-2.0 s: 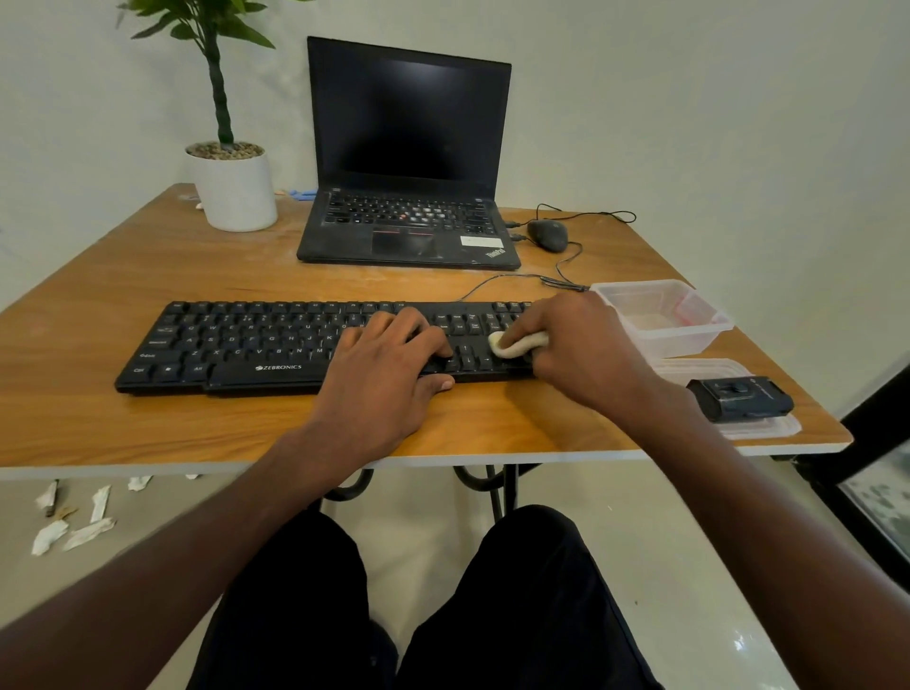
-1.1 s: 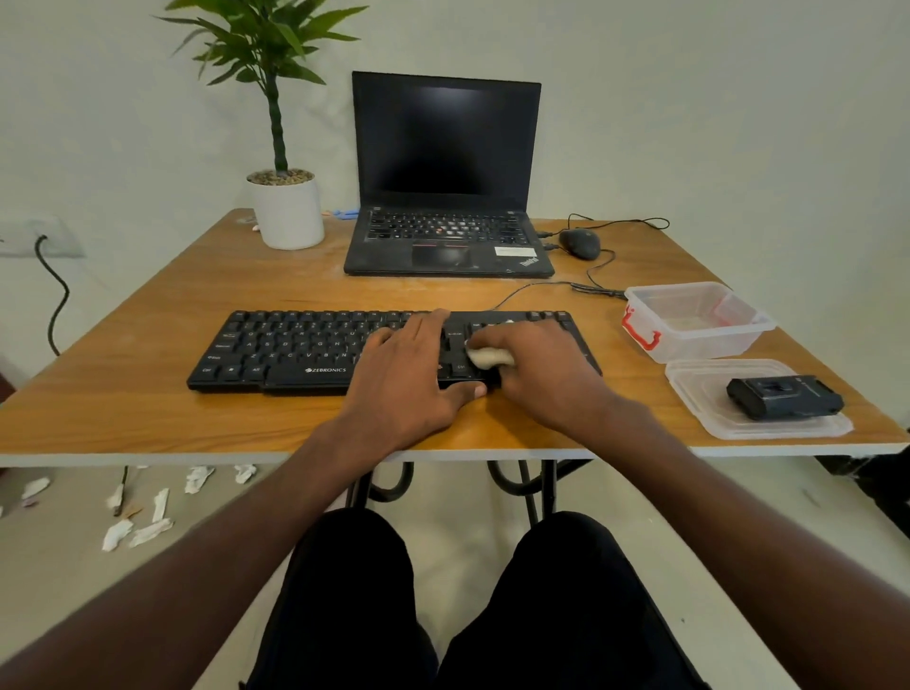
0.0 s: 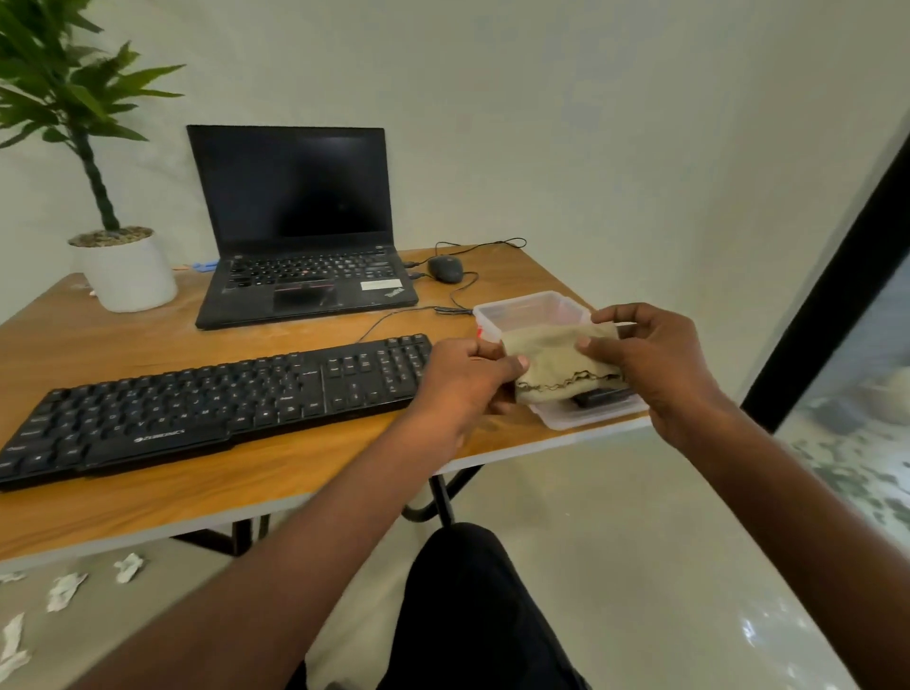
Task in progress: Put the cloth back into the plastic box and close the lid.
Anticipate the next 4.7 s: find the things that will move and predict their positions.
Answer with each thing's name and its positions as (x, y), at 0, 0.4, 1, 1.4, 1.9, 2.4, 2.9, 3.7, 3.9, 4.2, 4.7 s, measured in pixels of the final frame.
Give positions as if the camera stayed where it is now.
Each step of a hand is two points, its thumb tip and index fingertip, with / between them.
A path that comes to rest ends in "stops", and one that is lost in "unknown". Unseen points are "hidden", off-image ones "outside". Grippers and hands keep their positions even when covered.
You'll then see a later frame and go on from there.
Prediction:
black external keyboard: (235, 401) (235, 401) (265, 393) (263, 396) (286, 339) (276, 338) (276, 337) (288, 329) stops
beige cloth: (563, 361) (596, 370) (597, 371) (597, 371) (597, 371) (597, 371) (597, 371) (597, 371) (610, 367) (615, 363) (603, 257)
left hand: (526, 366)/(515, 368) (570, 343)/(548, 340) (126, 382)/(112, 386) (91, 390)/(31, 396) (145, 316)/(109, 332) (176, 339)/(135, 332) (181, 345)/(170, 348) (542, 323)/(532, 369) (565, 331)/(546, 382) (578, 357)/(562, 383) (569, 269)/(547, 269)
right hand: (584, 347)/(599, 322) (628, 351)/(623, 324) (381, 354)/(399, 325) (394, 357)/(420, 349) (390, 303)/(417, 321) (377, 305)/(404, 297) (370, 316)/(377, 314) (630, 324)/(647, 323) (650, 336)/(669, 381) (653, 347)/(651, 362) (618, 276)/(617, 277)

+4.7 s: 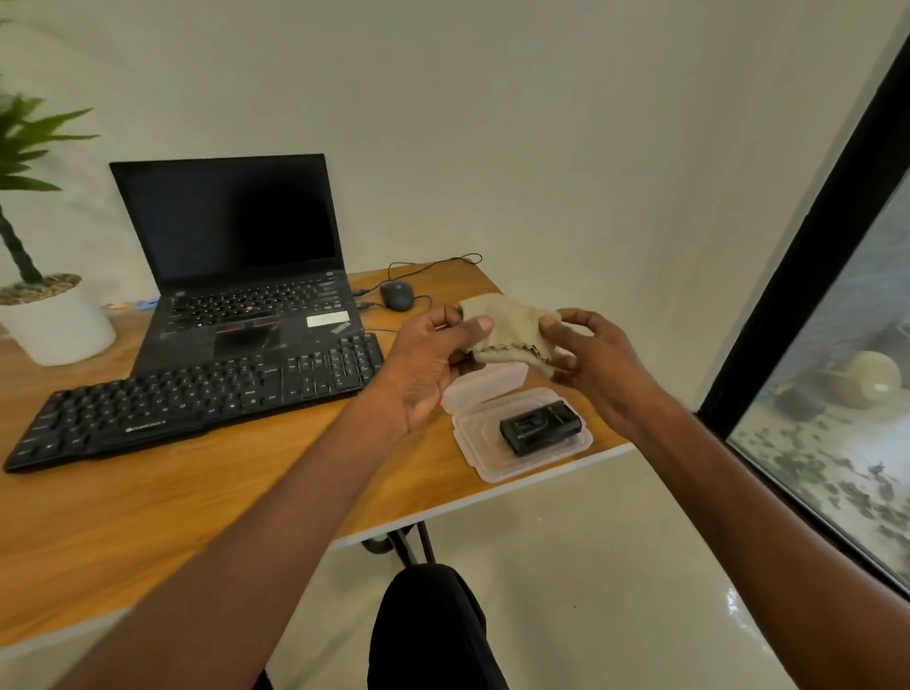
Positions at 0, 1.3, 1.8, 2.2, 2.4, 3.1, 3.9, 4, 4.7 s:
beige cloth: (509, 331) (456, 362) (458, 370) stops
small black rectangular device: (540, 427) (540, 427) (536, 428) (533, 421) (499, 365) (450, 362) stops
clear plastic lid: (519, 435) (519, 435) (519, 435) (519, 435) (519, 435) (519, 435) (523, 433) (529, 433) (467, 330)
left hand: (490, 328)/(466, 330) (449, 357)/(429, 367) (500, 429)/(487, 413) (447, 412)/(438, 376) (449, 413)/(431, 368) (451, 419)/(422, 360) (468, 422)/(457, 447) (469, 430)/(465, 445) (406, 364)/(413, 347)
right hand: (543, 327)/(547, 323) (477, 349)/(476, 335) (533, 424)/(531, 390) (551, 439)/(528, 399) (508, 387)/(500, 351) (472, 367)/(455, 345) (568, 407)/(577, 413) (579, 410)/(580, 413) (535, 310)/(524, 306)

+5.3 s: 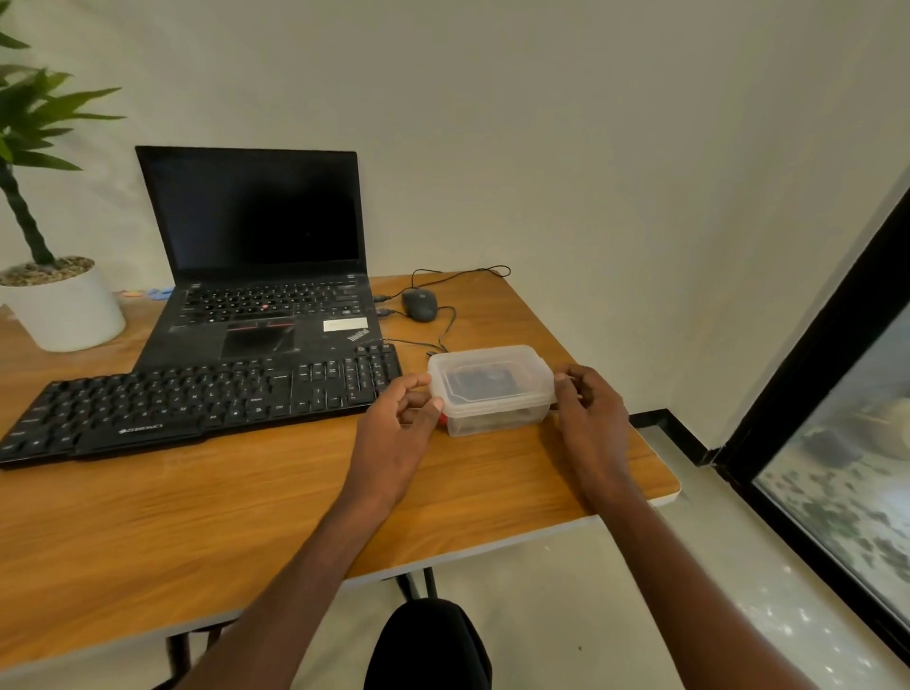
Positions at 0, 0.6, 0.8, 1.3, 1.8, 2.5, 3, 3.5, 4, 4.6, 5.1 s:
left hand: (436, 400)/(432, 375) (458, 396)/(445, 394) (460, 394)/(456, 419) (462, 382)/(461, 418) (459, 386)/(438, 395) (456, 387)/(432, 372) (467, 384)/(438, 369) (471, 394)/(446, 364) (467, 393)/(443, 365) (473, 392)/(426, 366) (475, 392)/(427, 375)
right hand: (567, 375)/(560, 358) (517, 386)/(513, 371) (507, 391)/(505, 381) (507, 392)/(523, 370) (508, 394)/(525, 369) (506, 392)/(541, 357) (505, 388)/(546, 351) (557, 375)/(597, 349) (563, 366)/(565, 367) (548, 375)/(562, 361) (546, 374)/(559, 355)

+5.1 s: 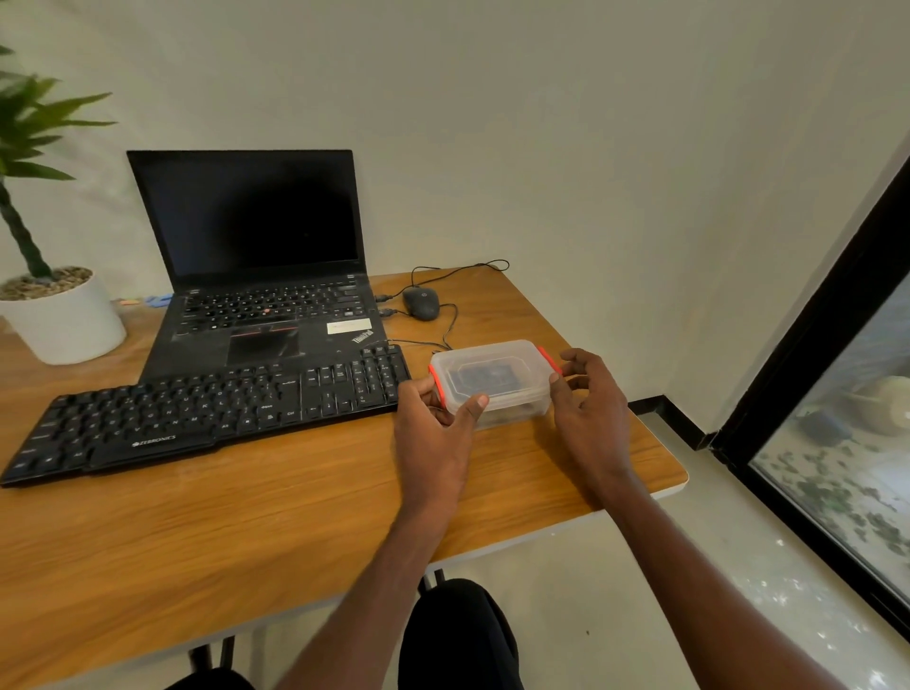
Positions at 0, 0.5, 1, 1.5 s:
small black rectangular device: (483, 378) (489, 376) (496, 308) hidden
clear plastic lid: (493, 373) (501, 371) (504, 308) (488, 268)
clear plastic box with red clips: (495, 393) (501, 390) (505, 327) (488, 285)
left hand: (486, 392)/(437, 377) (478, 392)/(452, 379) (477, 331)/(472, 305) (471, 285)/(458, 281)
right hand: (555, 372)/(566, 353) (554, 372)/(563, 355) (551, 314)/(564, 301) (520, 272)/(527, 266)

